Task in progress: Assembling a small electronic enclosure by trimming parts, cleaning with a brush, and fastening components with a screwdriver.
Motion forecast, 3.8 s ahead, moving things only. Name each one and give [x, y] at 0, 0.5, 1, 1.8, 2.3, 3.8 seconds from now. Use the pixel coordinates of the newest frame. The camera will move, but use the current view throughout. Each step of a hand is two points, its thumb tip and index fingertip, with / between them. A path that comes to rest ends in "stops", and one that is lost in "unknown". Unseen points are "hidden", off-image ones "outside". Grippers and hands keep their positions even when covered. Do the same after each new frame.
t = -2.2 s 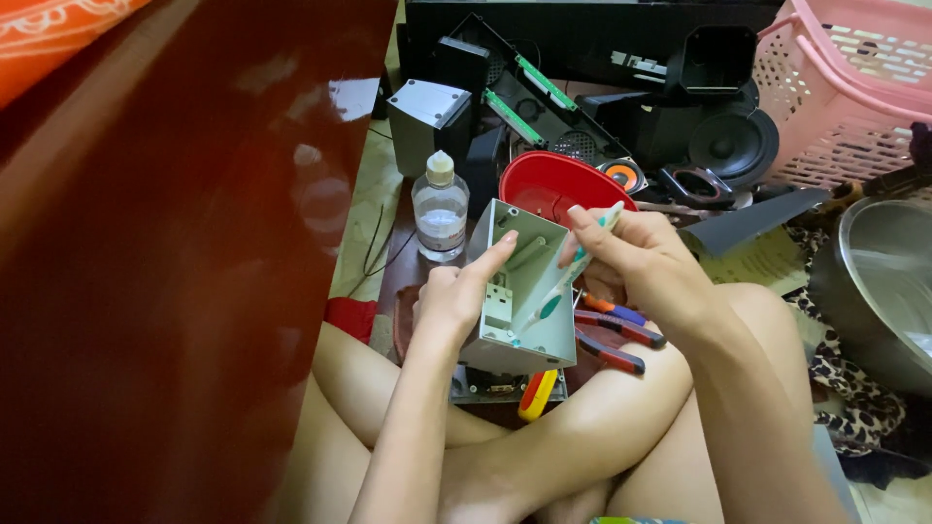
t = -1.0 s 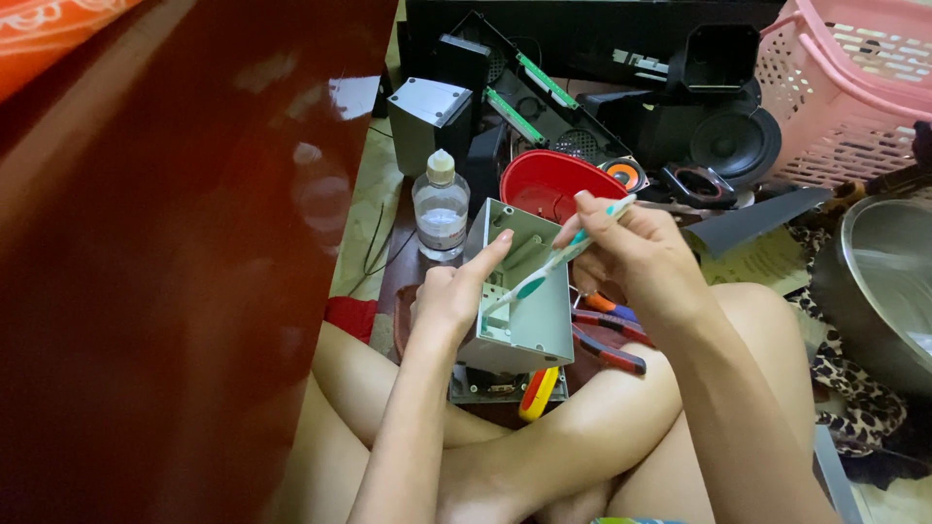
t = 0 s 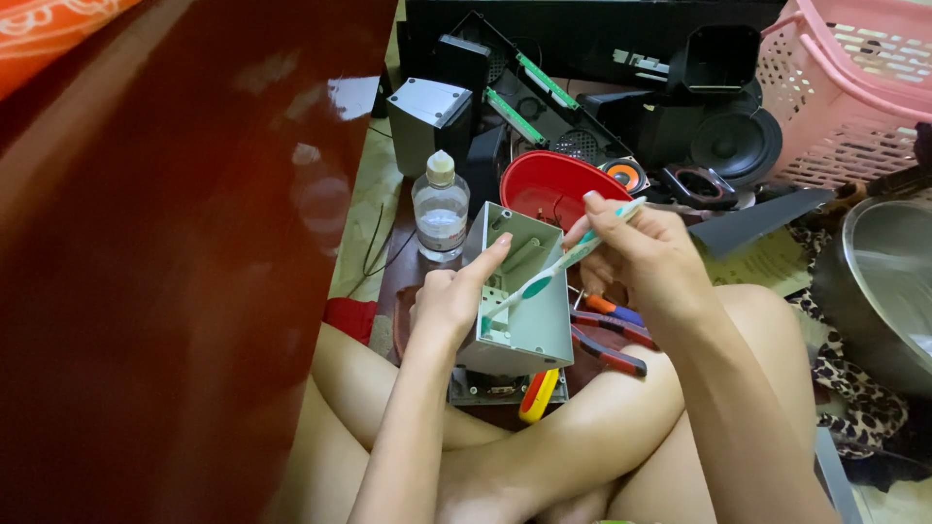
gray plastic speaker enclosure: [518, 288] [513, 289] [516, 289] [517, 289] [517, 290] [506, 273]
white and teal toothbrush: [561, 265] [572, 260] [569, 260] [565, 271] [573, 263] [592, 250]
right hand: [596, 197]/[574, 238] [618, 180]/[588, 221] [609, 184]/[580, 224] [591, 201]/[573, 241] [616, 184]/[589, 226] [637, 172]/[606, 214]

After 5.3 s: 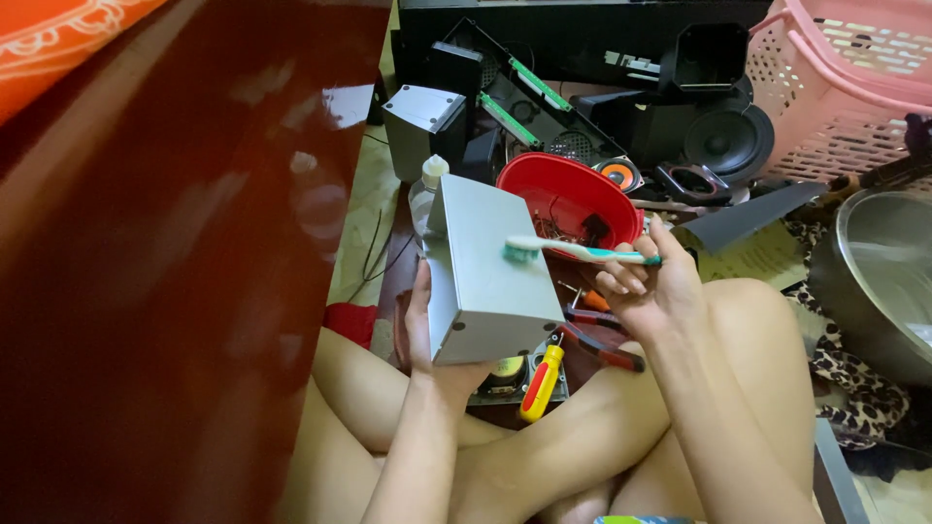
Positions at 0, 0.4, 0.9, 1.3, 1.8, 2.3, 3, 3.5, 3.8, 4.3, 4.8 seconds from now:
gray plastic speaker enclosure: [491, 271] [492, 270] [420, 280] [423, 280] [432, 281] [431, 280] [477, 275] [469, 272] [488, 271] [484, 268] [480, 268]
white and teal toothbrush: [585, 253] [598, 230] [616, 223] [602, 238] [584, 254] [591, 244] [619, 244] [618, 247] [624, 246] [627, 242] [619, 248]
left hand: [421, 256]/[468, 246] [419, 269]/[466, 250] [398, 272]/[488, 243] [404, 277]/[481, 243] [428, 273]/[478, 238] [403, 270]/[469, 238] [420, 285]/[452, 277] [409, 279]/[447, 272] [427, 268]/[461, 264] [425, 265]/[462, 260] [420, 269]/[452, 260]
right hand: [661, 210]/[660, 255] [701, 220]/[663, 243] [711, 229]/[672, 236] [691, 207]/[660, 238] [658, 194]/[615, 242] [594, 215]/[596, 231] [629, 194]/[639, 230] [621, 201]/[633, 231] [632, 197]/[643, 229] [634, 197]/[643, 227] [621, 204]/[638, 233]

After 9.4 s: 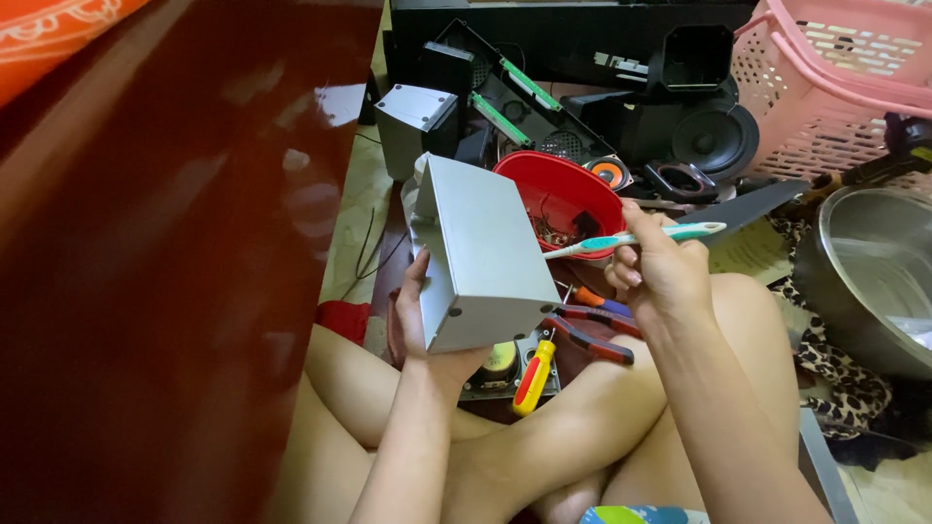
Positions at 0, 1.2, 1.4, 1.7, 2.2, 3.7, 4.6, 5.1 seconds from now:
gray plastic speaker enclosure: [481, 258] [478, 260] [475, 258] [477, 258] [474, 261] [465, 258] stops
white and teal toothbrush: [620, 240] [613, 241] [614, 243] [611, 240] [604, 236] [607, 237] [612, 232] [601, 227]
left hand: [421, 243]/[460, 240] [418, 254]/[453, 250] [415, 248]/[454, 249] [417, 249]/[454, 247] [415, 251]/[452, 247] [405, 248]/[446, 241] stops
right hand: [626, 195]/[641, 233] [618, 194]/[638, 232] [618, 200]/[641, 237] [623, 198]/[631, 224] [644, 196]/[608, 229] [666, 209]/[620, 225] [672, 189]/[620, 215] [640, 187]/[597, 208]

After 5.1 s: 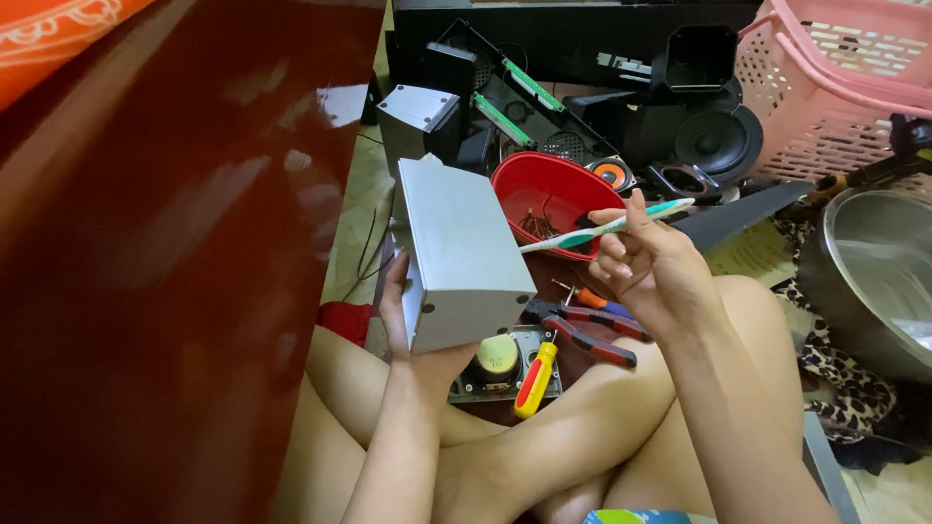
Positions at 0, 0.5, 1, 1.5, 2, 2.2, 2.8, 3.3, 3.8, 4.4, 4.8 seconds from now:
gray plastic speaker enclosure: [460, 258] [472, 261] [526, 252] [551, 250] [551, 239] [543, 249] [557, 275] [550, 251] [602, 228] [743, 159] [723, 154]
white and teal toothbrush: [600, 230] [615, 225] [839, 250] [925, 302] [896, 283] [896, 283] [896, 283] [896, 283] [896, 283] hidden hidden
left hand: [397, 251]/[442, 240] [410, 254]/[449, 247] [481, 238]/[492, 227] [502, 243]/[512, 232] [496, 225]/[507, 213] [494, 235]/[497, 226] [522, 246]/[523, 237] [540, 219]/[512, 269] [573, 221]/[552, 268] [565, 249]/[553, 299] [547, 247]/[533, 275]
right hand: [641, 188]/[597, 210] [653, 184]/[609, 211] [850, 257]/[830, 249] [927, 284]/[913, 283] [780, 248]/[769, 244] [642, 241]/[602, 242] [592, 273]/[569, 290] [562, 336]/[610, 247] [586, 325]/[661, 253] [728, 160]/[832, 178] [699, 156]/[772, 175]

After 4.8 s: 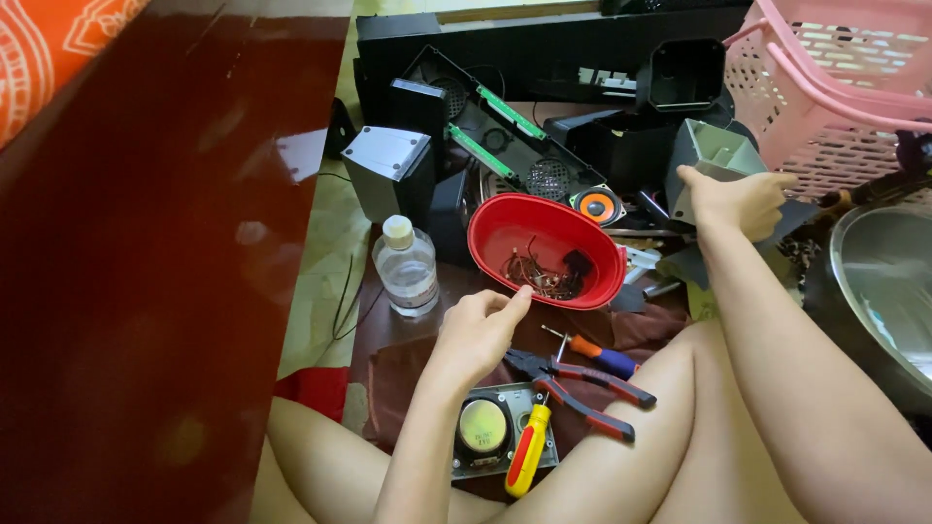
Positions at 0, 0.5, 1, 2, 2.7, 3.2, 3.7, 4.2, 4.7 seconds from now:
red and black pliers: [577, 389] [577, 389] [577, 389] [577, 392] [681, 306] [652, 283] [652, 282] [648, 294] [653, 376]
yellow and red screwdriver: [530, 444] [530, 444] [530, 444] [530, 444] [533, 412] [542, 340] [558, 345] [453, 403] [503, 365]
left hand: [523, 292]/[513, 318] [471, 321]/[458, 326] [435, 392]/[426, 372] [523, 440]/[490, 368] [539, 403]/[503, 381] [552, 348]/[527, 338] [571, 325]/[553, 335] [369, 288]/[397, 304] [391, 308]/[411, 308]
right hand: [690, 165]/[771, 182] [680, 194]/[776, 196] [672, 317]/[668, 333] [598, 424]/[598, 350] [707, 334]/[705, 279] [680, 304]/[677, 270] [680, 296]/[682, 282] [699, 282]/[711, 257] [517, 410]/[514, 354]

